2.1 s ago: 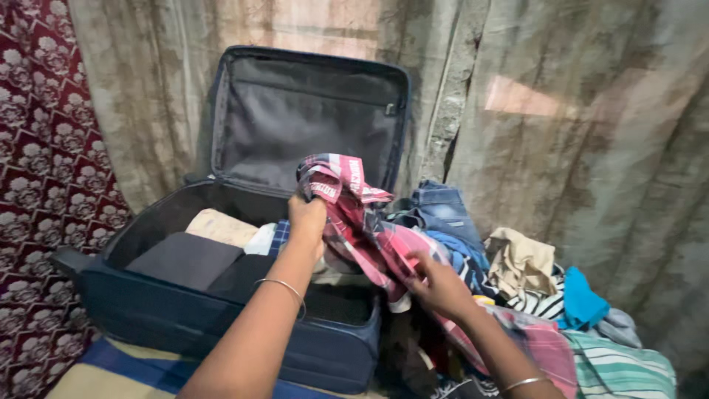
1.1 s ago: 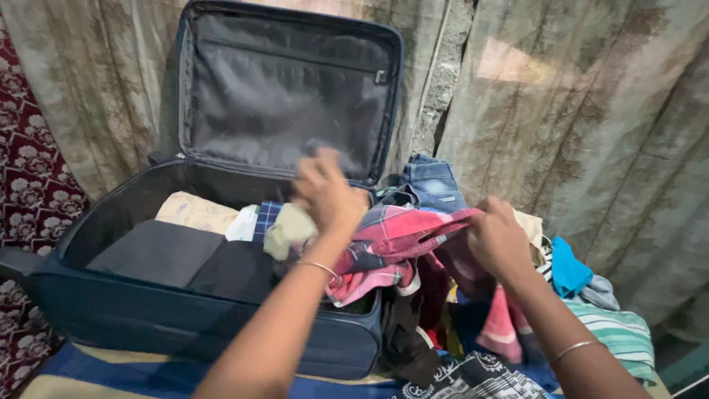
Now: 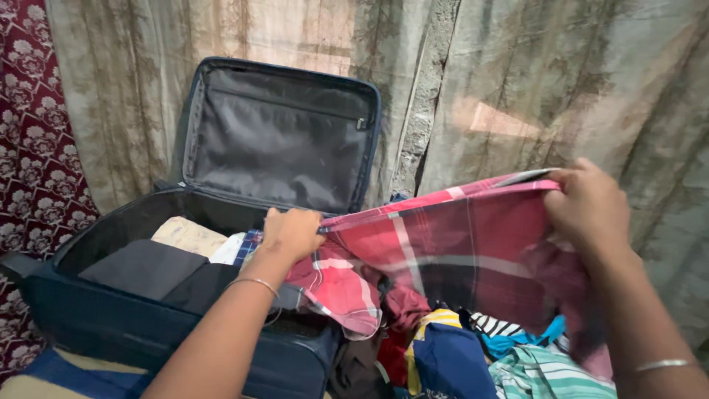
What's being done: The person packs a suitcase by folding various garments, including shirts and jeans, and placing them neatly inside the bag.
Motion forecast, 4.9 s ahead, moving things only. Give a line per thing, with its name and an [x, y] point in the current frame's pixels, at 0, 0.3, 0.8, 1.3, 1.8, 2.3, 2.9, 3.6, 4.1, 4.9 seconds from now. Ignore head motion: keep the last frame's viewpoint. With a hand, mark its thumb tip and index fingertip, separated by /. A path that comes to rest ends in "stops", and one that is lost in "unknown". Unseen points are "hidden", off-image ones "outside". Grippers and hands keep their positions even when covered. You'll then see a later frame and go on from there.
pink plaid shirt: [449, 246] [455, 231] [412, 315] [364, 297] [486, 297] [541, 300] [502, 264] [433, 257] [398, 248] [435, 229]
left hand: [320, 240]/[316, 229] [355, 197]/[346, 181] [355, 255]/[363, 243] [297, 223]/[296, 212] [496, 225]/[492, 210] [487, 291]/[494, 316] [450, 214]/[474, 235] [356, 139]/[351, 123] [349, 161]/[351, 148] [375, 133]/[377, 111]
right hand: [558, 194]/[549, 182] [607, 227]/[606, 214] [397, 305]/[409, 279] [363, 265]/[366, 257] [507, 267]/[492, 267] [613, 220]/[597, 216] [589, 134]/[573, 136] [502, 157]/[494, 167] [484, 161]/[478, 155] [537, 160]/[563, 154]

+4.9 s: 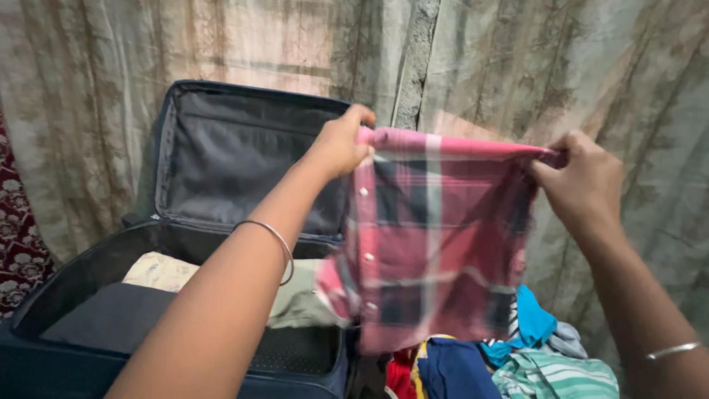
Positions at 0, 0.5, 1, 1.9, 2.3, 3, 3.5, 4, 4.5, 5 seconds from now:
pink plaid shirt: [438, 238] [456, 256] [448, 285] [417, 290] [428, 281] [423, 290] [430, 289] [416, 269] [407, 265] [416, 244]
left hand: [370, 147]/[371, 125] [396, 125]/[387, 127] [398, 154]/[394, 156] [387, 157]/[379, 176] [378, 170]/[382, 173] [388, 199]/[416, 212] [410, 242]/[416, 242] [408, 235]/[417, 235] [390, 252]/[397, 229] [396, 215]/[389, 179]
right hand: [528, 165]/[550, 158] [560, 174]/[569, 171] [488, 194]/[465, 188] [459, 206]/[429, 208] [455, 193]/[444, 197] [449, 261]/[427, 265] [441, 235]/[434, 237] [442, 254]/[439, 208] [430, 253]/[428, 236] [447, 221]/[443, 200]

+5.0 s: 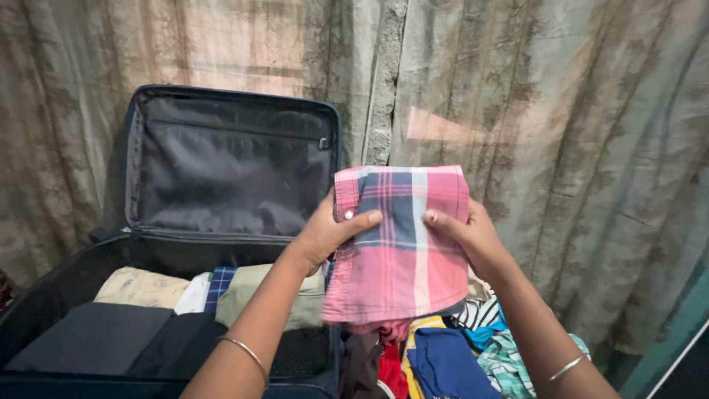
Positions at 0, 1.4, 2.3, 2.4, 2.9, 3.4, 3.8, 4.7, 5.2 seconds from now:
pink plaid shirt: [399, 244] [461, 256] [351, 264] [326, 265] [262, 322] [260, 283] [258, 303] [268, 301] [268, 303]
left hand: [378, 218]/[368, 180] [404, 213]/[422, 212] [309, 262]/[311, 250] [284, 254]/[289, 256] [244, 325]/[225, 305] [257, 317]/[238, 294] [255, 286]/[255, 284] [272, 300]/[268, 278] [266, 305]/[265, 280]
right hand: [428, 220]/[423, 199] [495, 195]/[480, 182] [378, 266]/[370, 252] [356, 268]/[350, 248] [293, 333]/[308, 285] [301, 264]/[280, 240] [281, 296]/[295, 267] [288, 343]/[271, 315] [267, 305]/[280, 279]

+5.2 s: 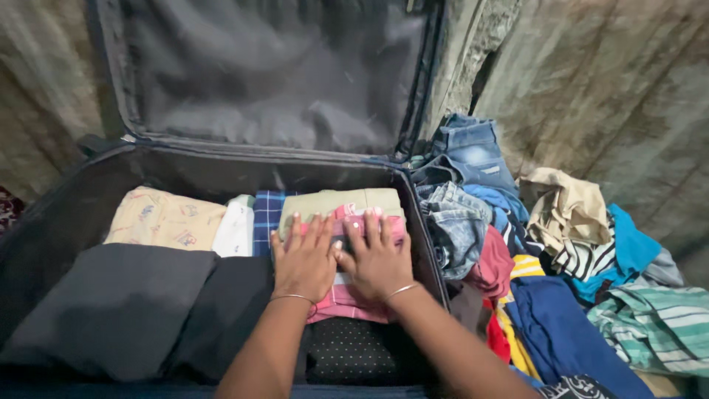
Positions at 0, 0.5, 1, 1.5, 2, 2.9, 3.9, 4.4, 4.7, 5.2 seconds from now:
pink plaid shirt: [349, 266] [348, 264] [334, 269] stops
green and white striped shirt: [656, 325] [656, 325] [656, 325] [656, 325] [656, 325] [696, 327] [559, 313] [526, 382] [475, 364] [686, 340]
left hand: [334, 252]/[328, 218] [332, 243]/[330, 214] [344, 276]/[319, 237] [445, 230]/[442, 232] [600, 258]/[587, 257] [592, 242]/[584, 247] [457, 150]/[475, 158] [469, 163]/[455, 154] [280, 141]/[263, 146] [443, 86]/[410, 75]
right hand: [338, 255]/[349, 218] [338, 262]/[348, 226] [354, 291]/[366, 258] [495, 230]/[490, 236] [649, 274]/[653, 266] outside/[690, 240] [605, 110]/[541, 123] [505, 216]/[483, 218] [529, 338]/[523, 311] outside

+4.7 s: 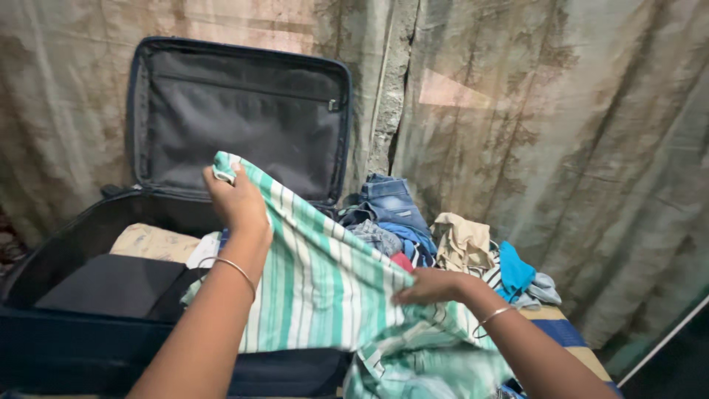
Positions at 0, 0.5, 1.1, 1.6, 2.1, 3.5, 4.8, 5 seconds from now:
green and white striped shirt: [338, 288] [429, 258] [410, 274] [496, 259] [493, 262] [530, 218] [420, 246] [433, 245]
left hand: [237, 165]/[230, 169] [315, 143]/[305, 139] [384, 170]/[376, 166] [484, 259]/[477, 179] [480, 224]/[482, 213] [382, 132]/[384, 119] [330, 159]/[336, 148] [345, 162]/[352, 154]
right hand: [398, 300]/[404, 290] [495, 155]/[501, 153] [419, 261]/[427, 199] [511, 155]/[503, 160] [506, 145]/[497, 155] outside [542, 226]/[537, 210] [586, 227]/[576, 210]

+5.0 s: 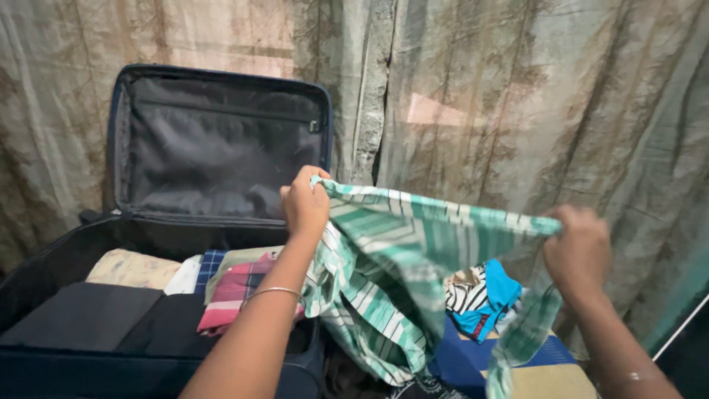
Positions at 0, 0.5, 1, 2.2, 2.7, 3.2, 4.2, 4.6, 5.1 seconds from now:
green and white striped shirt: [404, 266] [404, 298] [381, 284] [401, 310] [399, 326] [385, 331] [385, 284] [435, 229] [429, 264]
left hand: [318, 184]/[324, 177] [384, 229]/[412, 208] [322, 219]/[333, 203] [346, 230]/[352, 229] [323, 273]/[333, 274] [353, 284]/[347, 270] [316, 184]/[307, 190] [349, 176]/[333, 174] [351, 275]/[345, 236]
right hand: [556, 241]/[546, 224] [424, 222]/[398, 188] [380, 193]/[382, 191] [451, 331]/[456, 312] [350, 292]/[350, 290] [379, 278]/[380, 272] [382, 330]/[405, 325] [519, 210]/[530, 205] [473, 206]/[476, 193]

